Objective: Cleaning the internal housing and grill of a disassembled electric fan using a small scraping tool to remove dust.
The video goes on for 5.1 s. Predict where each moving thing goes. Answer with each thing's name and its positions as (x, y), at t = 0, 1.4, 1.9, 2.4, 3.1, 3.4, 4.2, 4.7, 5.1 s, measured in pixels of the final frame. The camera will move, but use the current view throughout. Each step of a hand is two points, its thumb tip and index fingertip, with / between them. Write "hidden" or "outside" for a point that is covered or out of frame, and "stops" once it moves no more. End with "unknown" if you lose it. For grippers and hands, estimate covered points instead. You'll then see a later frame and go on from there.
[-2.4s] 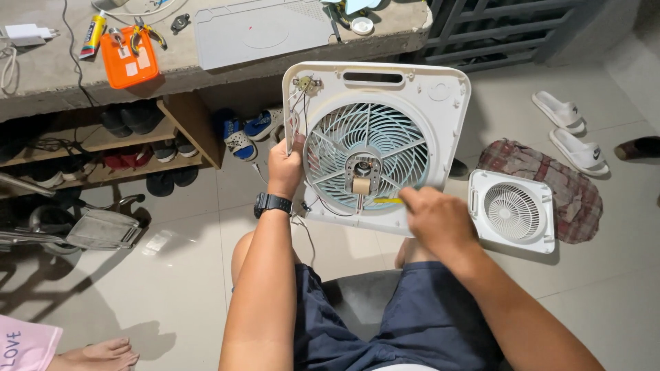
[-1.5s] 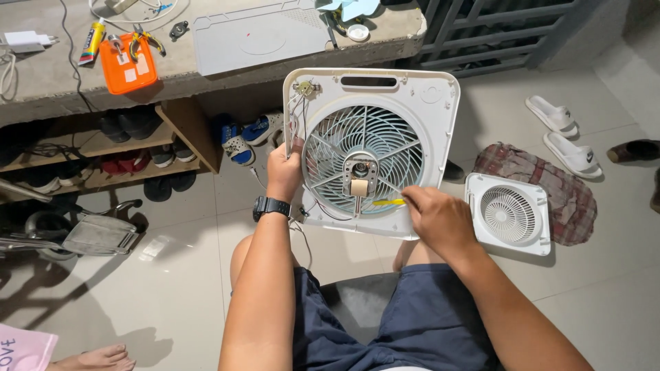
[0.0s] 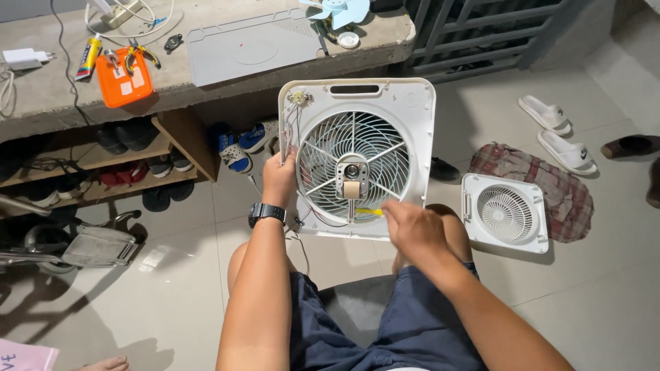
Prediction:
small yellow cleaning tool: (372, 212) (378, 204) (371, 215) (378, 209) (392, 198) (385, 190) (390, 193) (393, 172) (385, 164)
right hand: (385, 213)/(383, 212) (395, 215)/(389, 209) (381, 220)/(375, 215) (393, 214)/(386, 210) (412, 207)/(406, 201) (405, 205)/(397, 197) (412, 201)/(406, 194) (410, 168)/(404, 163) (402, 163)/(395, 161)

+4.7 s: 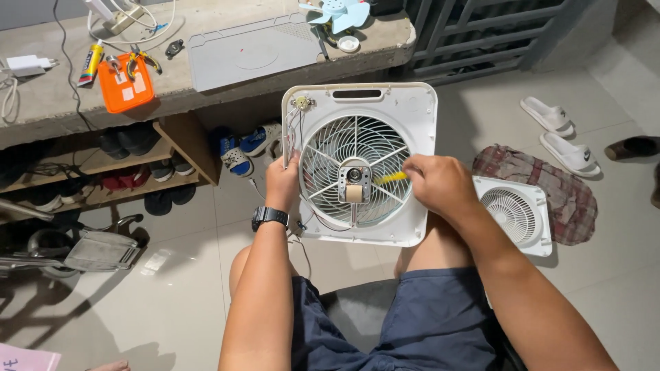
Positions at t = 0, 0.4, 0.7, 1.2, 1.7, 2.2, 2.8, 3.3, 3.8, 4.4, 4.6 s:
small yellow cleaning tool: (394, 177) (386, 169) (395, 162) (394, 185) (394, 178) (391, 202) (381, 217) (390, 200) (382, 214) (387, 201) (376, 213)
right hand: (411, 173)/(405, 168) (403, 168)/(396, 166) (412, 160)/(404, 159) (413, 183)/(407, 181) (410, 170)/(403, 170) (414, 202)/(407, 198) (400, 219)/(393, 218) (410, 209)/(401, 205) (403, 217)/(397, 217) (401, 206)/(400, 204) (390, 217)/(390, 215)

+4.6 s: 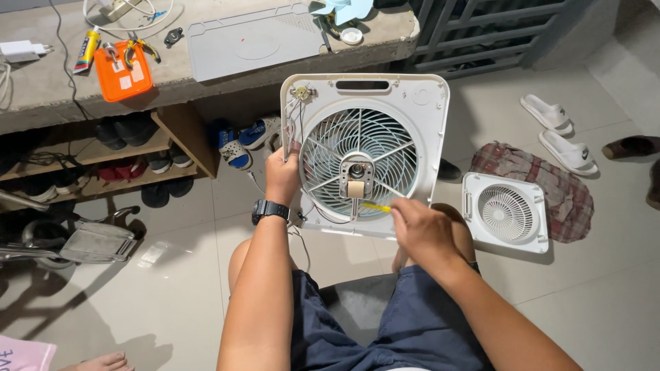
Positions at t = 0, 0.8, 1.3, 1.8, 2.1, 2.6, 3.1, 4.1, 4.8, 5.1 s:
small yellow cleaning tool: (378, 207) (389, 194) (386, 188) (382, 196) (383, 201) (376, 209) (372, 214) (378, 214) (383, 208) (380, 216)
right hand: (392, 211)/(392, 210) (406, 198)/(403, 197) (397, 198)/(398, 198) (390, 206)/(391, 205) (398, 201)/(396, 199) (387, 210)/(386, 208) (387, 210)/(386, 212) (390, 210)/(395, 214) (404, 211)/(396, 206) (400, 213)/(395, 213)

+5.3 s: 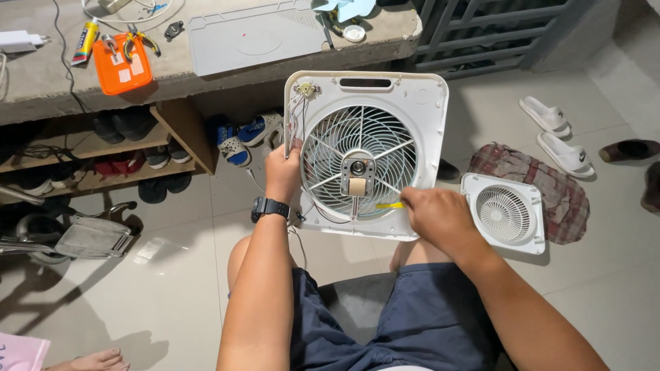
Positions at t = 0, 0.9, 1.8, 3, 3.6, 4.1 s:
small yellow cleaning tool: (391, 205) (375, 204) (397, 197) (375, 209) (392, 194) (397, 191)
right hand: (409, 202)/(406, 204) (393, 207)/(389, 206) (414, 211)/(414, 208) (390, 215)/(388, 213) (409, 194)/(403, 191) (411, 195)/(412, 194)

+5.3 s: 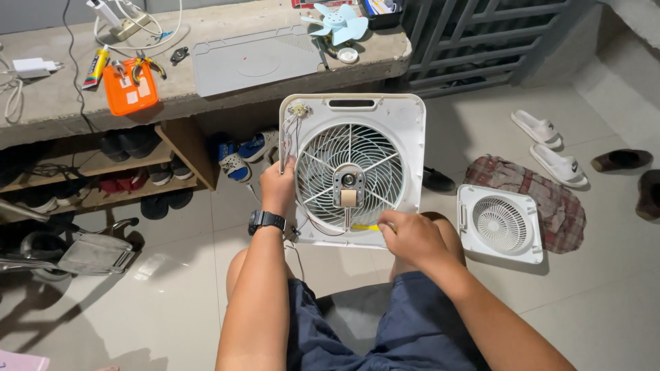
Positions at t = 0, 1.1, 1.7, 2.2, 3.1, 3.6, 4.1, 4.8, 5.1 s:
small yellow cleaning tool: (367, 227) (377, 217) (381, 208) (382, 200) (394, 205) (374, 220) (379, 212) (378, 218) (376, 212)
right hand: (384, 228)/(379, 224) (387, 219)/(386, 216) (394, 210)/(392, 210) (397, 204)/(396, 202) (407, 201)/(408, 198) (389, 217)/(388, 216) (393, 210)/(396, 209) (396, 224)/(387, 222) (395, 227)/(386, 223)

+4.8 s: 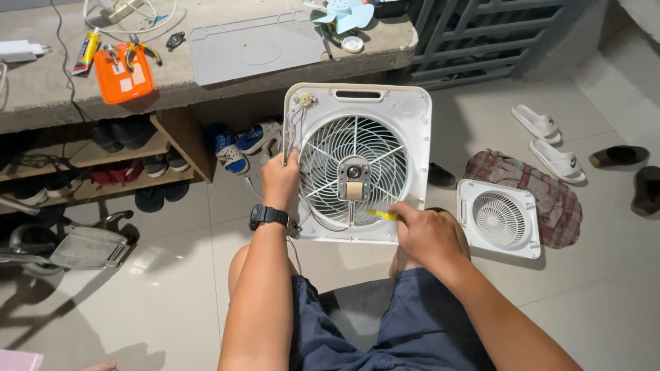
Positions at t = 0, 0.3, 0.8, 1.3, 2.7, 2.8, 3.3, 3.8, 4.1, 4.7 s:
small yellow cleaning tool: (384, 214) (382, 208) (393, 203) (381, 200) (384, 206) (381, 210) (391, 200) (394, 202) (383, 201) (385, 201)
right hand: (403, 221)/(392, 218) (400, 224)/(391, 219) (406, 215)/(409, 224) (394, 219)/(393, 227) (397, 224)/(399, 230) (393, 229)/(396, 233) (406, 216)/(412, 226) (412, 219)/(412, 229) (397, 222)/(399, 229) (399, 220)/(399, 220)

